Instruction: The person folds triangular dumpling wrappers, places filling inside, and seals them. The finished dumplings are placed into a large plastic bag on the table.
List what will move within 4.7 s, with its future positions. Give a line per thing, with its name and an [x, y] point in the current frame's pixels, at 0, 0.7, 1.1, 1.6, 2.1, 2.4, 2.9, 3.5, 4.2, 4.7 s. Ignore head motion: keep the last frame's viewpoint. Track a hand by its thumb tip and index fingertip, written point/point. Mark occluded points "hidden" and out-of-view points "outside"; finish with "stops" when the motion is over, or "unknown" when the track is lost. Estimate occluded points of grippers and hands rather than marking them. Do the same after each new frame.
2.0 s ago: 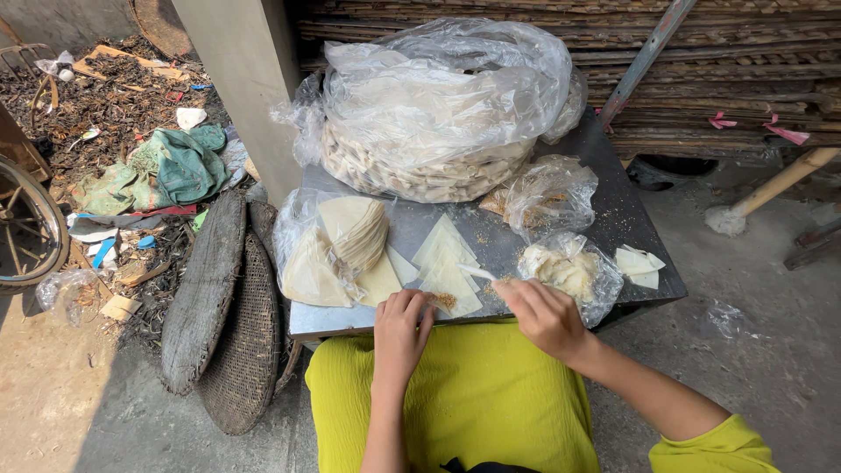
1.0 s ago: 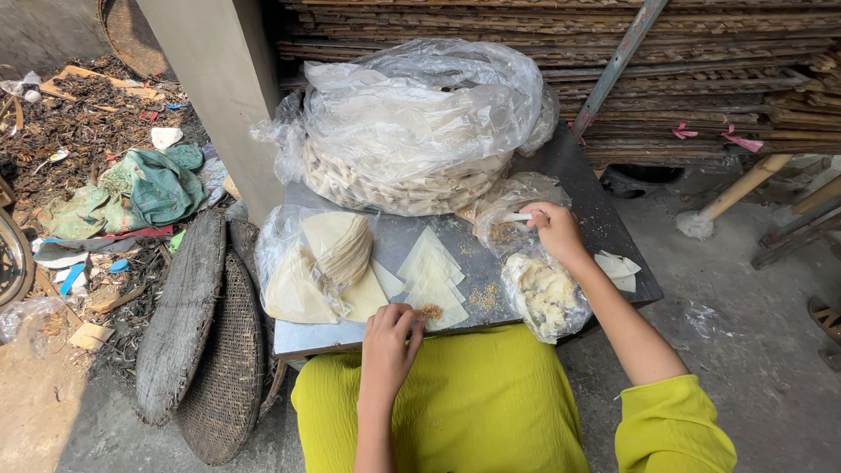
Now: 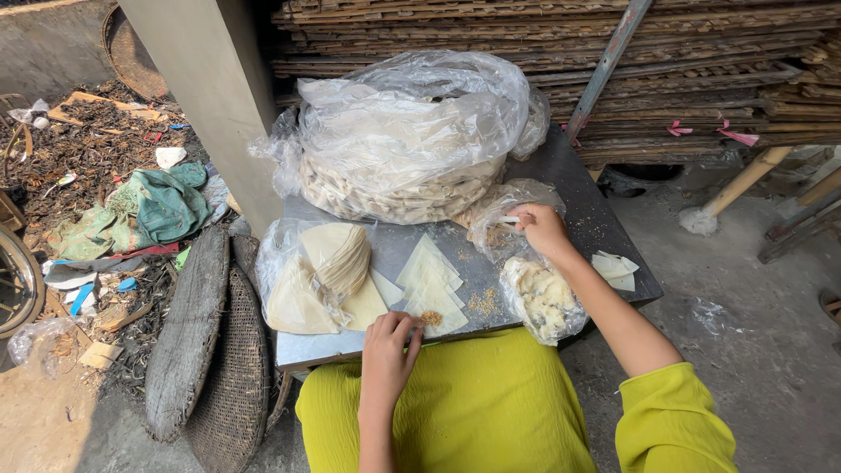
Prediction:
white plastic spoon: [510, 219] [482, 289] [452, 309] [514, 231] [539, 244] stops
left hand: [419, 332]/[417, 323] [420, 330]/[419, 319] [421, 331]/[424, 316] [428, 335]/[431, 316] [432, 334]/[432, 321] [433, 331]/[433, 322] [429, 307]/[429, 295] [427, 305]/[428, 301] [429, 305]/[427, 299] [432, 302]/[431, 295]
right hand: [520, 213]/[507, 212] [513, 285]/[499, 282] [486, 330]/[471, 320] [529, 251]/[526, 225] [456, 320]/[461, 314] [449, 330]/[448, 303] [438, 306]/[445, 301] [439, 302]/[441, 301] [439, 301]/[440, 297] [440, 301]/[439, 293]

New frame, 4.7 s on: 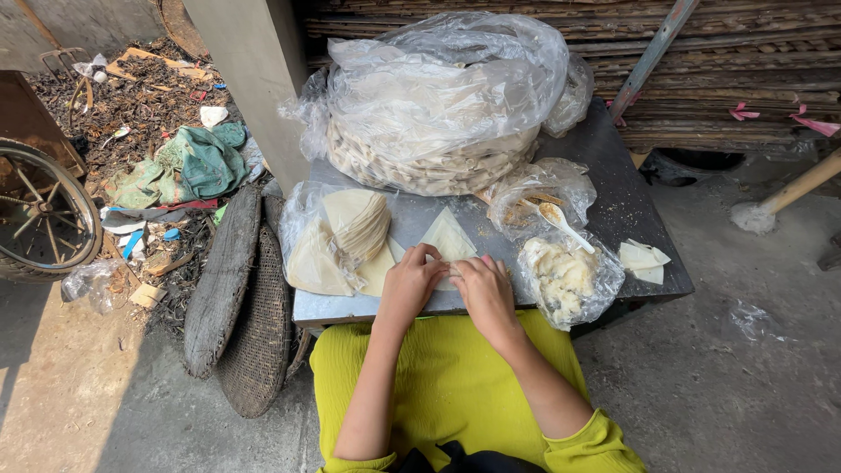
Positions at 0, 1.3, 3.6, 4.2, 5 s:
triangular dumpling wrapper: [447, 267] [449, 244] hidden hidden hidden
left hand: [445, 274]/[445, 267] [447, 264]/[450, 236] [125, 385]/[115, 338] [228, 272]/[233, 240] [454, 263]/[456, 257]
right hand: [454, 274]/[454, 265] [458, 252]/[457, 235] [480, 267]/[467, 258] [498, 253]/[490, 242] [563, 216]/[561, 209]

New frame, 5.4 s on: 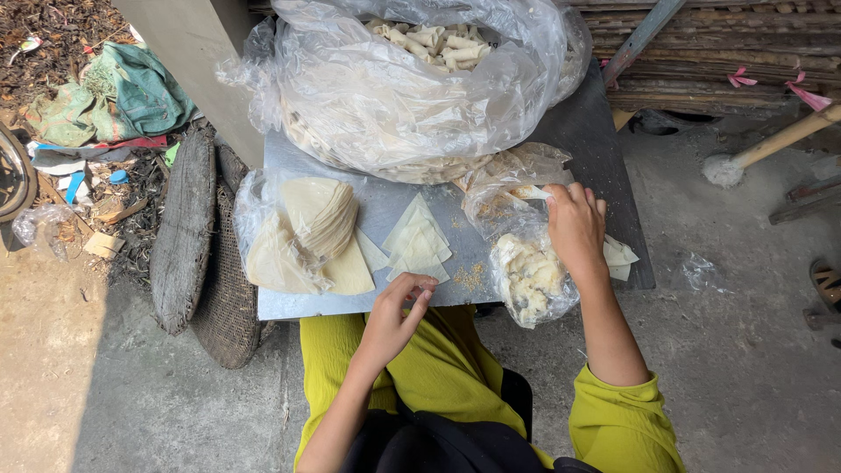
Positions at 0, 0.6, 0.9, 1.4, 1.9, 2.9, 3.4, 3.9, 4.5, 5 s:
white plastic spoon: [534, 193] [527, 195] [536, 212] [432, 278] [495, 235] [533, 223] stops
left hand: [428, 292]/[432, 283] [401, 297]/[403, 286] [406, 288]/[402, 285] [405, 291]/[403, 281] [399, 286]/[394, 276] [411, 297]/[412, 288] [409, 275]/[408, 266] [415, 273]/[413, 265] [415, 277]/[414, 267] [416, 278]/[415, 257]
right hand: [550, 199]/[549, 188] [540, 197]/[535, 189] [556, 220]/[550, 208] [457, 289]/[451, 271] [517, 247]/[520, 240] [429, 292]/[429, 267] [424, 274]/[422, 268] [422, 274]/[422, 263] [425, 273]/[425, 265] [426, 270]/[429, 264]

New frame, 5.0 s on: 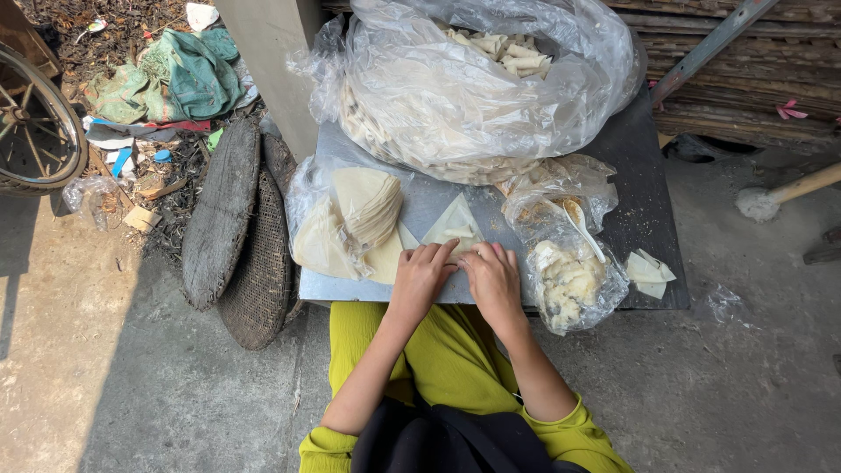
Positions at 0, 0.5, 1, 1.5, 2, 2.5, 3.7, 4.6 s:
white plastic spoon: [581, 226] [581, 226] [581, 226] [581, 226] [581, 226] [581, 226] [564, 207] [554, 210]
triangular dumpling wrapper: [456, 258] [457, 244] [449, 239] [462, 232] [611, 44] hidden hidden hidden
left hand: [452, 269]/[453, 249] [453, 261]/[453, 249] [444, 259]/[442, 245] [447, 264]/[442, 257] [445, 269]/[443, 259] [445, 264]/[443, 252] [539, 197]/[534, 182] [520, 210]/[507, 186]
right hand: [462, 263]/[466, 257] [466, 260]/[464, 249] [486, 252]/[469, 214] [467, 237]/[474, 226] [610, 77]/[633, 49] [587, 230]/[609, 217] [569, 216]/[574, 210] [563, 220]/[563, 217]

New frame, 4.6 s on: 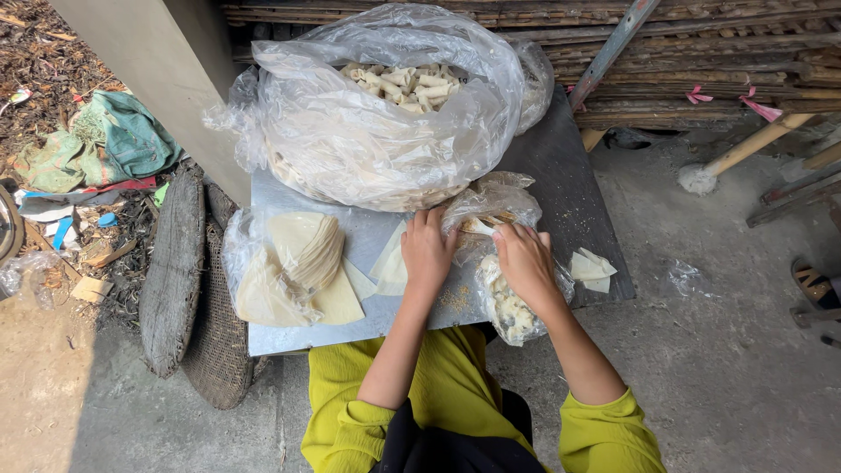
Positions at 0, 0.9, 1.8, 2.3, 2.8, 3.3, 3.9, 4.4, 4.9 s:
white plastic spoon: [482, 229] [456, 299] [441, 312] [431, 315] [432, 314] [488, 253] [485, 262] stops
triangular dumpling wrapper: [393, 263] [401, 267] [413, 309] [413, 310] [411, 309] [412, 310] [414, 308] [412, 308] [410, 302]
left hand: [455, 231]/[440, 210] [420, 296]/[411, 284] [423, 341]/[418, 315] [406, 335]/[405, 328] [402, 336]/[399, 328] [399, 336]/[401, 328] [407, 343]/[415, 325] [412, 338]/[411, 328] [411, 318]/[414, 309]
right hand: [497, 236]/[498, 231] [485, 316]/[484, 306] [472, 326]/[472, 315] [461, 327]/[460, 314] [462, 327]/[459, 313] [511, 262]/[513, 254] [445, 340]/[449, 319] [424, 343]/[427, 312] [424, 310]/[424, 304]

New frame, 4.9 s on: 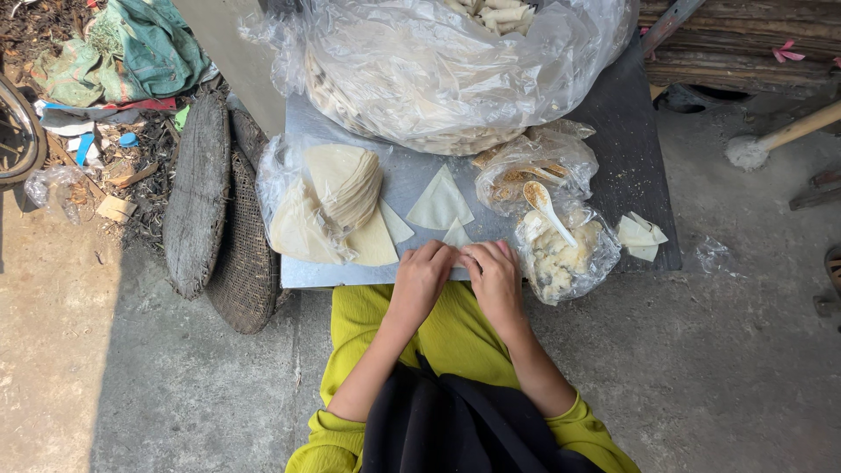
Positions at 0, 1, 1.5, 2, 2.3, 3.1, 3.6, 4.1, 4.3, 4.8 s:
white plastic spoon: [547, 210] [547, 210] [547, 210] [547, 210] [547, 210] [547, 210] [547, 210] [548, 203] [547, 197] [526, 176]
triangular dumpling wrapper: [456, 247] [457, 239] [456, 238] [450, 226] [451, 218] [467, 241] outside hidden hidden hidden
left hand: [450, 264]/[454, 255] [453, 256]/[450, 250] [452, 247]/[449, 240] [446, 241]/[447, 221] [445, 239]/[444, 217] [438, 243]/[442, 223] [440, 236]/[440, 224] [440, 234]/[437, 223] [437, 234]/[436, 224] [432, 231]/[430, 219]
right hand: [464, 257]/[465, 251] [466, 257]/[463, 247] [464, 248]/[463, 234] [463, 226]/[463, 207] [459, 208]/[466, 187] [470, 246]/[475, 233] [632, 6]/outside [548, 223]/[565, 203] [554, 214]/[567, 202] [533, 181]/[539, 177]

